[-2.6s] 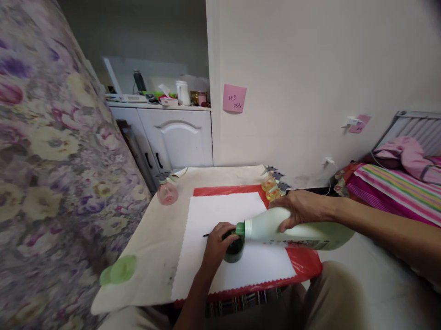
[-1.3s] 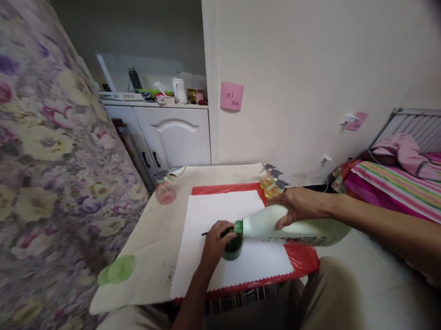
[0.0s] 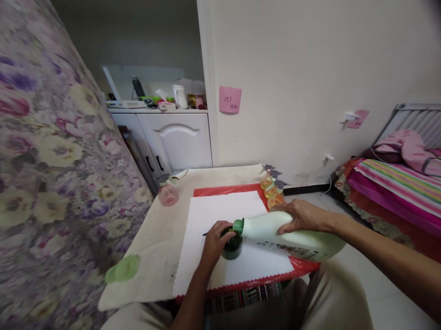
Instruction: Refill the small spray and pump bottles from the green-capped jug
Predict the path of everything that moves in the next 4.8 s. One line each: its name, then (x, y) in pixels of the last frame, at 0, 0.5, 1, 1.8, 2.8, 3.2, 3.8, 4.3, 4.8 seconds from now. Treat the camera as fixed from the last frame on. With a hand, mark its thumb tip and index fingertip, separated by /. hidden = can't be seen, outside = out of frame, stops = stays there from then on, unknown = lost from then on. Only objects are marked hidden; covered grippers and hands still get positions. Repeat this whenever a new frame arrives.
pale green detergent jug: (289, 235) (285, 226) (268, 215) (249, 204) stops
dark green round bottle: (232, 246) (234, 242) (233, 242) (233, 242) (231, 242) (238, 251) (240, 254) stops
black pump head: (206, 235) (206, 235) (206, 235) (206, 235) (206, 241) (199, 235) (220, 219) (227, 223) (233, 230)
left hand: (234, 232)/(236, 227) (231, 227)/(236, 225) (225, 227)/(229, 223) (206, 243)/(208, 239) (209, 244)/(205, 255) (204, 239)/(201, 240) (228, 225)/(219, 221) (235, 229)/(226, 224) (239, 238)/(232, 233)
right hand: (280, 233)/(271, 215) (285, 218)/(281, 203) unknown

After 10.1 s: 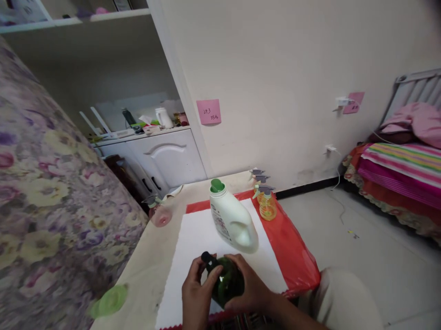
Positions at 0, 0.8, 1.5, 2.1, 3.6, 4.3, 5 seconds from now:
dark green round bottle: (227, 280) (228, 283) (229, 283) (229, 287) (282, 225) (278, 226) (277, 225)
black pump head: (209, 260) (209, 259) (208, 260) (211, 261) (280, 206) (275, 208) (275, 208)
left hand: (218, 265)/(212, 257) (219, 267)/(216, 251) (215, 267)/(213, 255) (221, 272)/(218, 259) (224, 279)/(224, 272) stops
right hand: (227, 315)/(225, 258) (228, 314)/(227, 260) (230, 313)/(227, 261) (233, 322)/(226, 265) (279, 235)/(285, 212) (276, 236)/(280, 213) (286, 242)/(287, 217)

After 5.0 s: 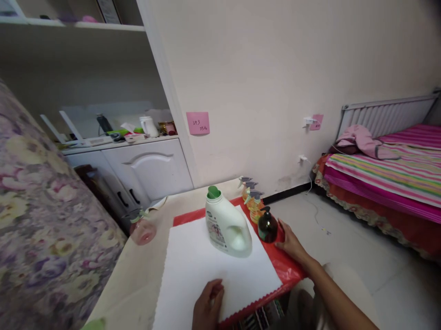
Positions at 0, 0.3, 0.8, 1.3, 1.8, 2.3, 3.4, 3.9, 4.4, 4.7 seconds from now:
pink translucent bottle: (143, 232) (143, 232) (143, 232) (143, 232) (143, 232) (143, 232) hidden hidden (177, 271) (215, 300)
grey and green spray trigger head: (135, 215) (135, 215) (135, 215) (135, 215) (135, 215) (135, 215) hidden hidden (159, 250) (192, 264)
left hand: (223, 288)/(223, 283) (223, 288)/(224, 284) (222, 301)/(223, 297) (212, 315)/(215, 296) (204, 319)/(207, 296) (196, 328)/(195, 301) unknown
right hand: (277, 243)/(276, 219) (283, 271)/(273, 259) (287, 289)/(276, 278) (245, 308)/(233, 297) (241, 311)/(227, 300) (222, 305)/(213, 292) unknown

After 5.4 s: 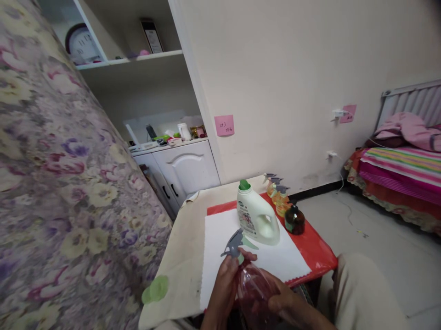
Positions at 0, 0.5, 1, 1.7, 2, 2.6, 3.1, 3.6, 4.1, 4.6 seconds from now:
pink translucent bottle: (256, 292) (257, 288) (259, 290) (263, 287) (263, 286) (263, 288) (259, 287) (258, 283) (251, 262) (246, 258)
grey and green spray trigger head: (236, 245) (236, 246) (236, 248) (241, 243) (239, 241) (240, 245) (230, 237) (212, 221) (210, 237) (212, 249)
left hand: (238, 257)/(245, 254) (236, 257)/(242, 247) (238, 259)/(243, 248) (242, 256)/(249, 249) (246, 252)/(246, 246) (245, 256)/(249, 249) (239, 248)/(236, 244) (221, 229)/(218, 221) (217, 242)/(215, 252) (215, 258)/(215, 262)
right hand: (271, 313)/(246, 270) (272, 316)/(250, 264) (272, 319)/(253, 264) (277, 314)/(255, 262) (275, 312)/(255, 261) (277, 314)/(254, 263) (275, 320)/(255, 266) (267, 314)/(256, 264) (255, 283)/(255, 247) (248, 275)/(250, 243)

